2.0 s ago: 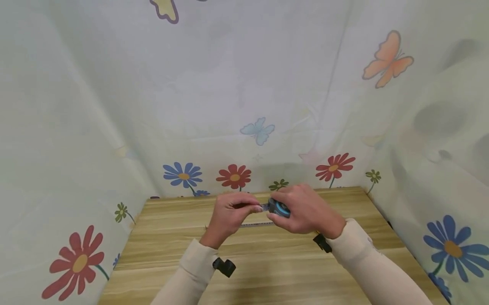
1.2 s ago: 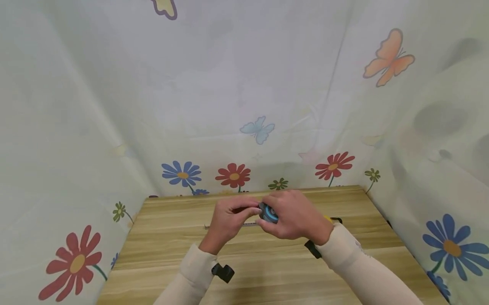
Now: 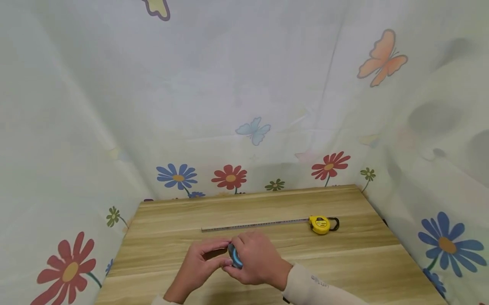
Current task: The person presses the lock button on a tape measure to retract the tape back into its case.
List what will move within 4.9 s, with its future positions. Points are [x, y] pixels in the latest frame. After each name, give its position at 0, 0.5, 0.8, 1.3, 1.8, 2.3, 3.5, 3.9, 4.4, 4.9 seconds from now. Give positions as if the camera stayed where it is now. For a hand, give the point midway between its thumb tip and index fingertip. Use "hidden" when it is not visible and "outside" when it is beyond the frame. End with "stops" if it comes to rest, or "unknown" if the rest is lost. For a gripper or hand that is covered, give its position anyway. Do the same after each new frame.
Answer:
blue and grey tape measure: [235, 255] [221, 277] [215, 278] [211, 280] [221, 278] stops
left hand: [228, 245] [216, 266] [214, 268] [212, 269] [214, 256] [219, 235] [200, 225] [201, 229] [202, 230] [199, 226]
right hand: [224, 254] [211, 272] [208, 275] [206, 276] [211, 266] [238, 242] [302, 216] [300, 220] [303, 223] [306, 219]

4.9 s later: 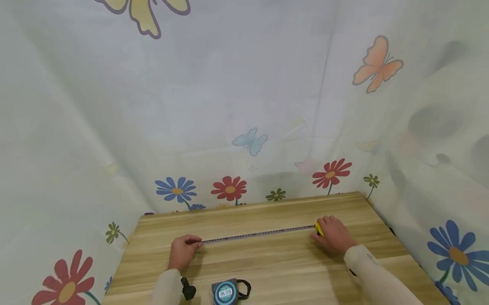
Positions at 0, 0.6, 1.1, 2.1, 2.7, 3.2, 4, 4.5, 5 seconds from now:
yellow tape measure: [319, 228] [326, 219] [331, 209] [335, 202] stops
left hand: [199, 239] [193, 225] [189, 216] [183, 209] [183, 208] [180, 206] stops
right hand: [308, 229] [314, 220] [319, 211] [323, 203] [322, 204] [323, 202] [323, 208] [323, 199] [323, 204]

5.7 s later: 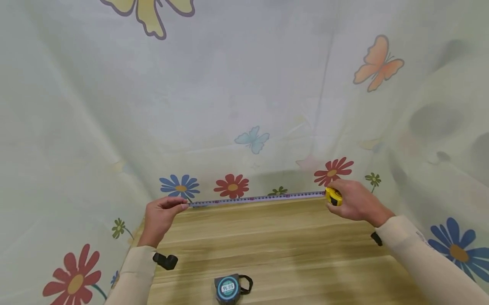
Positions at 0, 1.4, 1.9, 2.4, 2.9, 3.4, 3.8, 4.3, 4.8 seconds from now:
yellow tape measure: [334, 197] [332, 196] [329, 195] [328, 196] [327, 196] [325, 195] [324, 195] stops
left hand: [185, 200] [186, 200] [188, 199] [189, 199] [191, 201] [191, 200] [193, 201] stops
right hand: [321, 199] [319, 198] [317, 197] [315, 197] [313, 198] [313, 196] [310, 192] stops

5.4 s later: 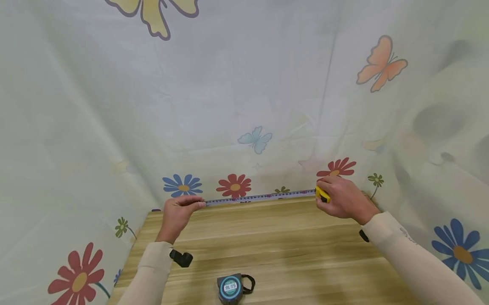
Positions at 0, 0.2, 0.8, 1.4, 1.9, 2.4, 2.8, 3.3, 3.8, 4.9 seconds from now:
yellow tape measure: [323, 195] [322, 195] [323, 195] [322, 195] [319, 195] [317, 195] [316, 195] [314, 194] [313, 194] [306, 194]
left hand: [201, 199] [202, 199] [204, 198] [207, 199] [208, 199] [209, 199] [209, 198] stops
right hand: [311, 194] [311, 194] [311, 194] [310, 195] [308, 195] [308, 197] [305, 195] [304, 196] [302, 195] [296, 196]

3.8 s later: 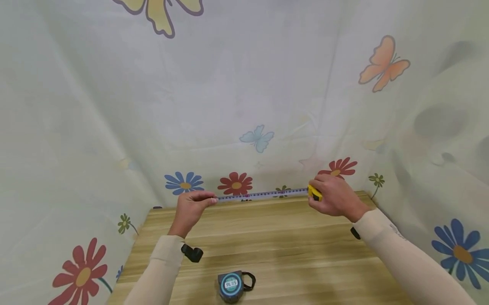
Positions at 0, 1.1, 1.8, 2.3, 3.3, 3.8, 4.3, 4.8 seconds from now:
yellow tape measure: [315, 192] [308, 193] [305, 192] [305, 192] [300, 192] stops
left hand: [212, 196] [215, 196] [217, 195] [217, 196] [220, 195] [221, 195] [224, 195] [226, 194]
right hand: [303, 193] [298, 194] [295, 195] [295, 195] [290, 194] [287, 194] stops

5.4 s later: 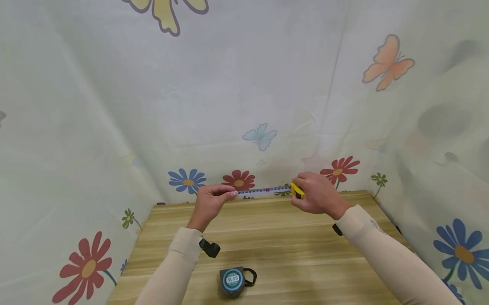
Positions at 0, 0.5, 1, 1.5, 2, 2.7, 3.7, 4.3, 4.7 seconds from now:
yellow tape measure: [297, 191] [295, 191] [293, 191] [291, 191] [290, 191] [287, 192] [284, 193] stops
left hand: [232, 190] [233, 190] [234, 191] [237, 191] [238, 192] [240, 192] [242, 192] stops
right hand: [287, 193] [285, 193] [283, 193] [282, 193] [281, 194] [277, 194] [273, 195] stops

